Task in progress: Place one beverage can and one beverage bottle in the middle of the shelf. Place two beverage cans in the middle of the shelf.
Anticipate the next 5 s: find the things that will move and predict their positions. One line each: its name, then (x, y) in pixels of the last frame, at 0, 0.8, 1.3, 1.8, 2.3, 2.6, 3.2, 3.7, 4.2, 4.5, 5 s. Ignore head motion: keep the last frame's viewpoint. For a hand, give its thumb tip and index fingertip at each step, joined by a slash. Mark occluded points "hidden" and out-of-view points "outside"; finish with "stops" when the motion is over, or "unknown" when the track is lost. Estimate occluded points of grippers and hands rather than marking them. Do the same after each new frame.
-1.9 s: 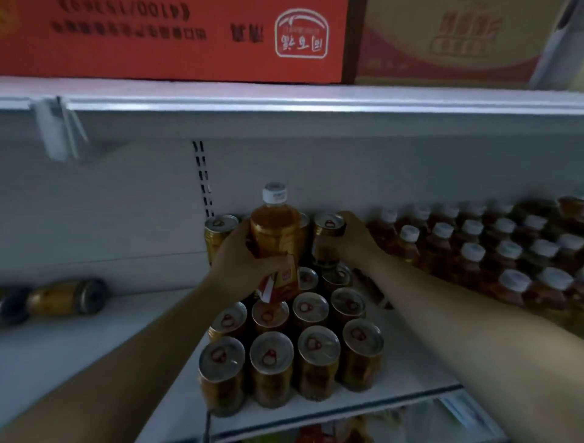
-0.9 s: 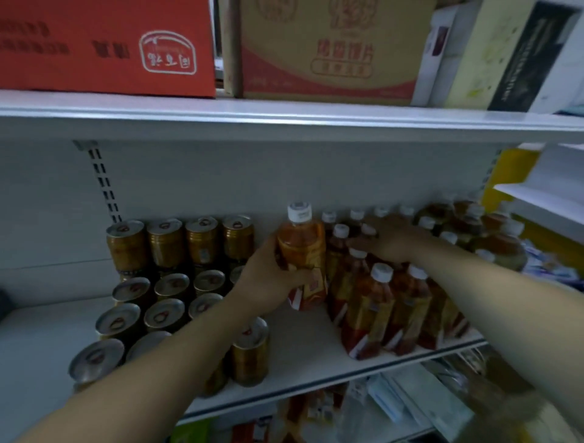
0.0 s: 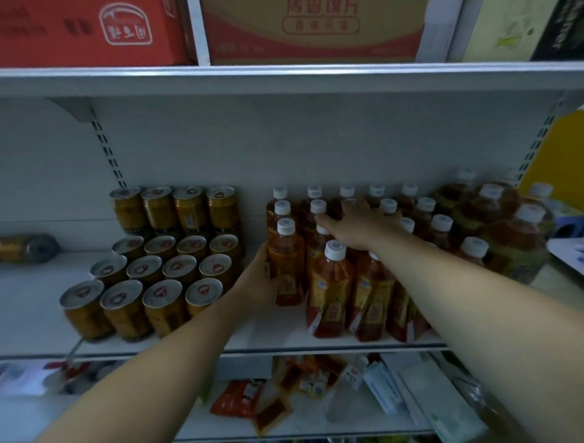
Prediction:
iced tea bottle with white cap: (287, 263) (297, 255) stops
gold beverage can: hidden outside outside outside outside outside outside outside (96, 228) (95, 220) (119, 224)
gold beverage can: outside outside outside outside outside outside outside (62, 283) (150, 237) (152, 223) (156, 224)
left hand: (292, 277)/(280, 236) (14, 314)/(21, 271) outside outside outside outside outside outside/(28, 221) (105, 240)/(113, 208) (113, 232)/(99, 203) (130, 241)/(120, 209)
right hand: (315, 217)/(345, 201) (48, 234)/(95, 212) outside outside outside outside outside (29, 268)/(71, 251) (129, 232)/(151, 211) (128, 228)/(153, 202) (136, 231)/(172, 197)

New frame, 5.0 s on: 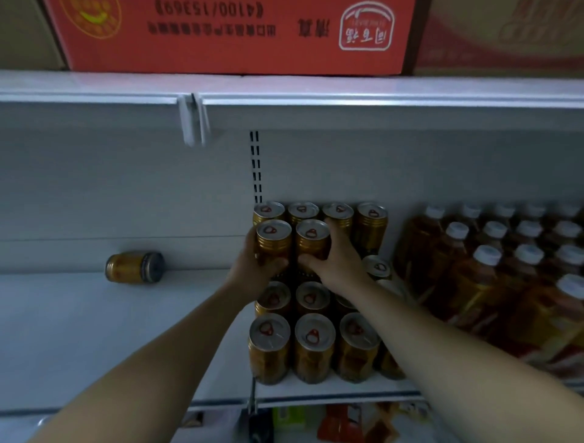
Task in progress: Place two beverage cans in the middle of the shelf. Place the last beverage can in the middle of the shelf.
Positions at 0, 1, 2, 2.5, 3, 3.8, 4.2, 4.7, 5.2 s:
gold beverage can: (134, 268) (134, 268) (146, 289) (283, 269) (352, 271) (348, 248) stops
left hand: (282, 265)/(267, 229) (139, 312)/(131, 276) (110, 326)/(114, 299) (250, 306)/(252, 277) (315, 328)/(296, 279) (301, 299)/(277, 261) (282, 223)/(276, 214) (266, 216)/(265, 219) (292, 306)/(290, 295)
right hand: (296, 255)/(323, 216) (173, 264)/(191, 227) (127, 309)/(160, 278) (258, 279)/(290, 230) (334, 276)/(357, 245) (330, 241)/(365, 200) (335, 231)/(361, 206) (337, 231)/(362, 207) (344, 313)/(372, 279)

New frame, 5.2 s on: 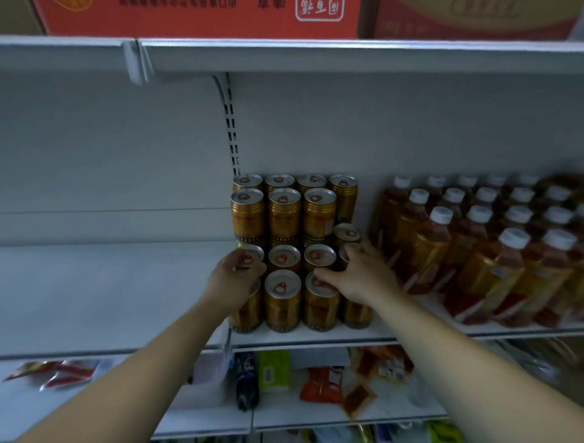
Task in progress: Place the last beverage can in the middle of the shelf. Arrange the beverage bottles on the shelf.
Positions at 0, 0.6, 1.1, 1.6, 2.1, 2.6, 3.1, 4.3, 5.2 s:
left hand: (263, 263)/(262, 254) (297, 284)/(283, 243) (419, 233)/(402, 204) (417, 189)/(432, 197) (414, 187)/(419, 200) (481, 225)/(428, 199) (532, 281)/(484, 217) outside/(565, 213) (555, 265)/(478, 217)
right hand: (311, 269)/(342, 244) (333, 254)/(353, 222) (464, 192)/(473, 181) (478, 198)/(465, 174) (490, 193)/(474, 181) (532, 209)/(507, 196) (577, 211)/(538, 218) outside/(562, 213) outside/(546, 204)

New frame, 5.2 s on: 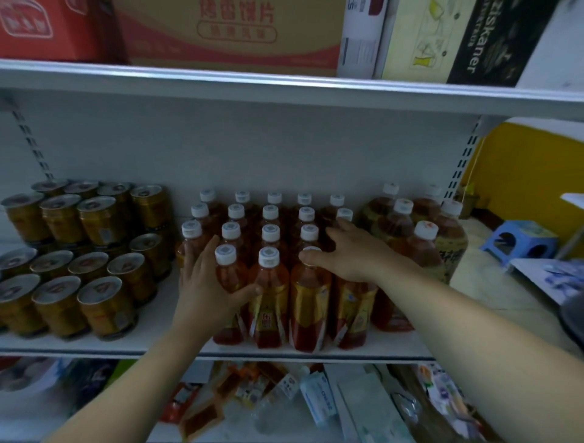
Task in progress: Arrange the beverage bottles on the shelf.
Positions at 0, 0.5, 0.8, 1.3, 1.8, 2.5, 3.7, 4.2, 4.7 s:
left hand: (261, 284)/(217, 232) (325, 270)/(312, 220) (322, 278)/(311, 223) (256, 278)/(210, 219) (238, 312)/(215, 264) (254, 320)/(199, 267) (413, 243)/(394, 200) unknown
right hand: (298, 255)/(324, 225) (310, 208)/(327, 196) (324, 199)/(334, 201) (333, 295)/(374, 239) (320, 298)/(348, 256) (321, 309)/(371, 262) (404, 195)/(421, 176) (415, 213)/(428, 179) (422, 209)/(429, 186)

